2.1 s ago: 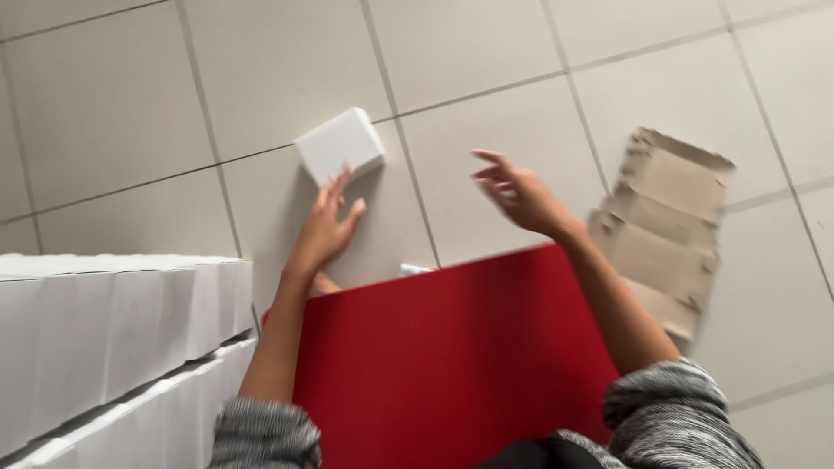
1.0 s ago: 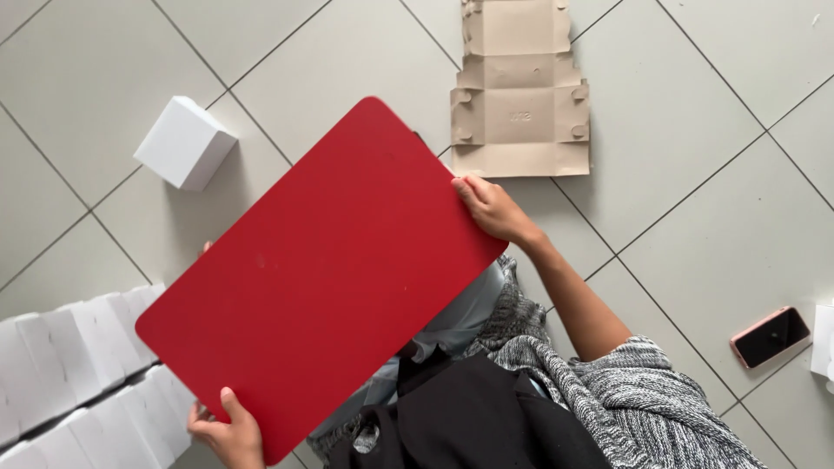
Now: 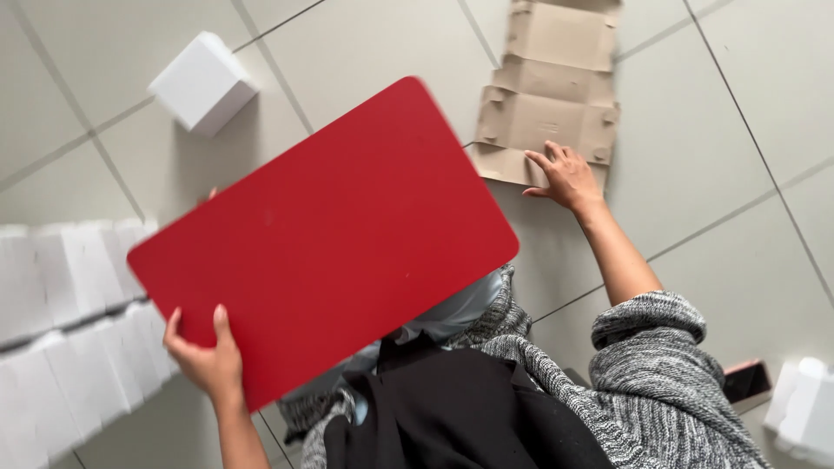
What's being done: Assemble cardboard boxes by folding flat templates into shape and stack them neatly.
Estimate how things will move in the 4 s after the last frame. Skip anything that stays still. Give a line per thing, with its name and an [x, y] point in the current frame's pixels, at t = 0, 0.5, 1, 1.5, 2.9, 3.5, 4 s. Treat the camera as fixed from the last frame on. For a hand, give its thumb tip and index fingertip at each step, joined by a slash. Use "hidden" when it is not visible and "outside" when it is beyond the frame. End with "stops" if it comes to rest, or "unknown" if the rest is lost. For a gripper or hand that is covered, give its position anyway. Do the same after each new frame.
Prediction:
red lap table: [326, 244] [325, 249] [325, 246] [311, 261] stops
white and brown foldable cardboard box: [551, 91] [546, 83] [548, 78] [553, 87] [553, 89] [730, 11] [355, 168]
left hand: [216, 311]/[176, 314] [219, 317]/[180, 318] [220, 316]/[182, 317] [334, 220]/[309, 191] [545, 162]/[544, 156] [532, 214]/[529, 190] [277, 142]/[253, 114]
right hand: [527, 192]/[527, 151] [528, 177]/[521, 164] [542, 146]/[543, 143] [537, 155]/[538, 154] [544, 162]/[540, 157] [821, 19]/[797, 44] [434, 266]/[420, 269]

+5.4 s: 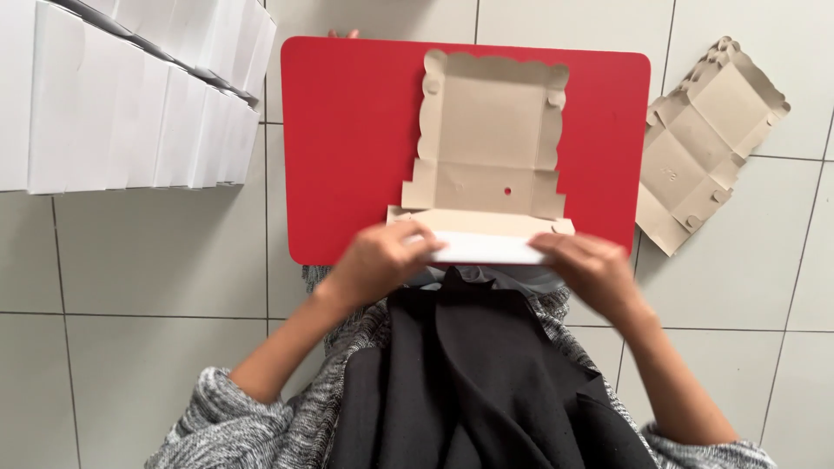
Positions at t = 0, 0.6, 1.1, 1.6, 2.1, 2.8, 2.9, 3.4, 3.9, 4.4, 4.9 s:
white and brown foldable cardboard box: [489, 176] [484, 153] [481, 155] [480, 163] [478, 164] [499, 100] [496, 99] [428, 91] [422, 101] [419, 90] [424, 79]
left hand: [434, 253]/[436, 245] [471, 160]/[467, 113] [451, 142]/[456, 102] [461, 140]/[457, 95] [450, 126]/[446, 89] [477, 70]/[458, 62] [505, 112]/[496, 105] [514, 156]/[492, 157] [481, 161]/[489, 145] [482, 161]/[490, 134] [459, 160]/[465, 167]
right hand: [543, 254]/[532, 244] [485, 171]/[485, 132] [472, 113]/[510, 58] [510, 139]/[527, 105] [526, 137]/[542, 101] [581, 120]/[597, 111] [571, 119]/[583, 114] [533, 141]/[540, 142] [500, 156]/[509, 160] [488, 151]/[496, 159] [543, 132]/[565, 98]

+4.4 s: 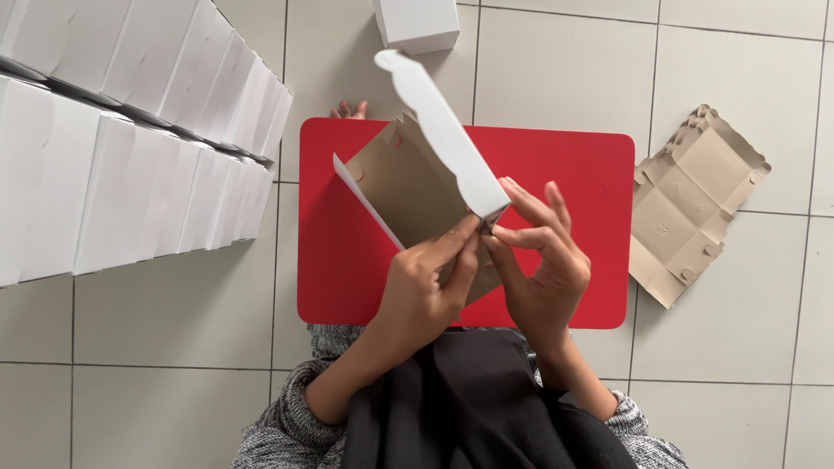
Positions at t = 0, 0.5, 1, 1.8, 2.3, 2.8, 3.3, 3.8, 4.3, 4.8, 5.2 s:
white and brown foldable cardboard box: [424, 180] [428, 174] [446, 216] [436, 199] [432, 202] [444, 181] [412, 164] [412, 163] [404, 166] [395, 173] [404, 181]
left hand: [480, 242]/[486, 218] [459, 242]/[465, 249] [346, 260]/[371, 205] [472, 260]/[480, 210] [471, 277]/[493, 222] [416, 265]/[449, 237] [440, 265]/[434, 221] [438, 233]/[453, 204] [456, 234]/[446, 199] [446, 237]/[436, 234] [445, 236]/[448, 231]
right hand: [485, 231]/[492, 239] [532, 221]/[551, 191] [548, 167]/[548, 164] [496, 212]/[499, 222] [488, 234]/[489, 206] [459, 262]/[470, 217] [515, 185]/[529, 168] [548, 120]/[544, 142] [474, 222]/[481, 235] [488, 232]/[510, 239] [474, 243]/[487, 253]

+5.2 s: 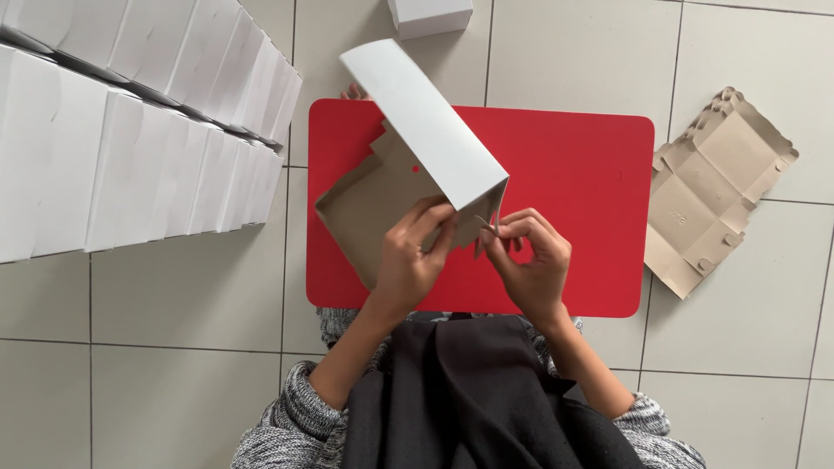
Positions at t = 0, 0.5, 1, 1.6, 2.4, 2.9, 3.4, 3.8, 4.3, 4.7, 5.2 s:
white and brown foldable cardboard box: [413, 163] [411, 164] [406, 163] [408, 163] [396, 167] [403, 167] [423, 169] [473, 214] [455, 208] [443, 205] [430, 206]
left hand: [455, 220]/[458, 214] [459, 220]/[463, 217] [458, 223]/[462, 213] [458, 250]/[480, 197] [455, 214]/[454, 207] [455, 242]/[459, 222] [445, 228]/[457, 227] [492, 254]/[507, 219] [393, 177]/[447, 182] [438, 192]/[445, 190] [432, 204]/[433, 193]
right hand: [485, 227]/[497, 237] [479, 218]/[486, 229] [469, 212]/[474, 219] [471, 211]/[492, 210] [473, 218]/[473, 218] [461, 230]/[471, 226] [576, 249]/[528, 171] [542, 256]/[546, 177] [518, 199]/[521, 173] [501, 207]/[494, 171] [443, 214]/[459, 188]

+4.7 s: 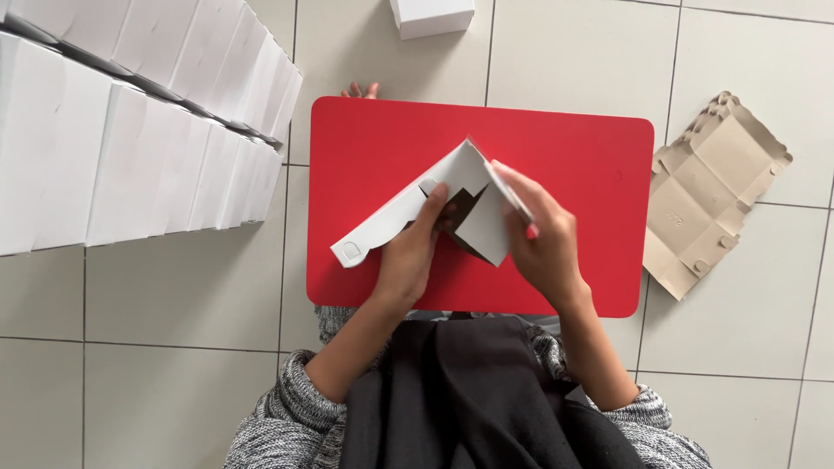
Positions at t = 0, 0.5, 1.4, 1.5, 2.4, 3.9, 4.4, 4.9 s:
white and brown foldable cardboard box: [450, 202] [437, 203] [426, 207] [427, 208] [436, 195] [439, 192] [451, 181] [470, 244]
left hand: [444, 189]/[451, 187] [439, 201]/[439, 191] [438, 197]/[433, 190] [439, 196]/[438, 188] [477, 237]/[477, 214] [468, 219]/[468, 198] [438, 269]/[441, 239] [401, 231]/[435, 242]
right hand: [507, 205]/[501, 169] [449, 211]/[466, 185] [457, 194]/[455, 193] [455, 195]/[454, 195] [449, 205]/[453, 168] [480, 222]/[486, 223] [501, 213]/[516, 186] [517, 185]/[519, 180]

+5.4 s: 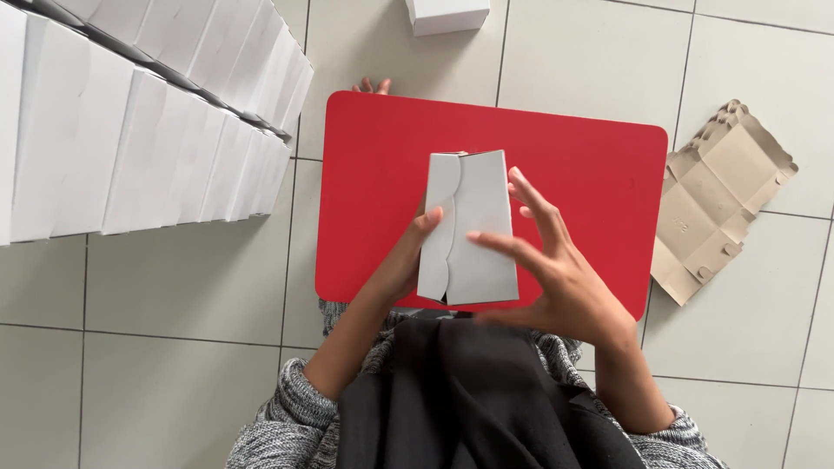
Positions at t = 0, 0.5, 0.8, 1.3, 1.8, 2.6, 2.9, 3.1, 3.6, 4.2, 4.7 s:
white cardboard box: [448, 14] [448, 14] [448, 14] [448, 14] outside [448, 2] [447, 3] [450, 1] outside outside outside
white and brown foldable cardboard box: [467, 228] [474, 216] [474, 213] [485, 197] outside [535, 2] outside outside outside outside outside
left hand: [440, 209]/[479, 201] [468, 221]/[436, 150] [484, 268]/[506, 186] [454, 212]/[425, 168] outside [421, 30]/outside [420, 29]/outside [421, 31]/outside [433, 34]/outside [564, 123]/[584, 61] [613, 266]/[628, 248]
right hand: [475, 321]/[474, 234] [481, 294]/[510, 206] [529, 217]/[553, 188] [529, 200]/[526, 186] outside [556, 7]/outside [542, 11]/outside [536, 38]/outside [532, 44]/outside [658, 205]/[688, 179] [630, 275]/[642, 248]

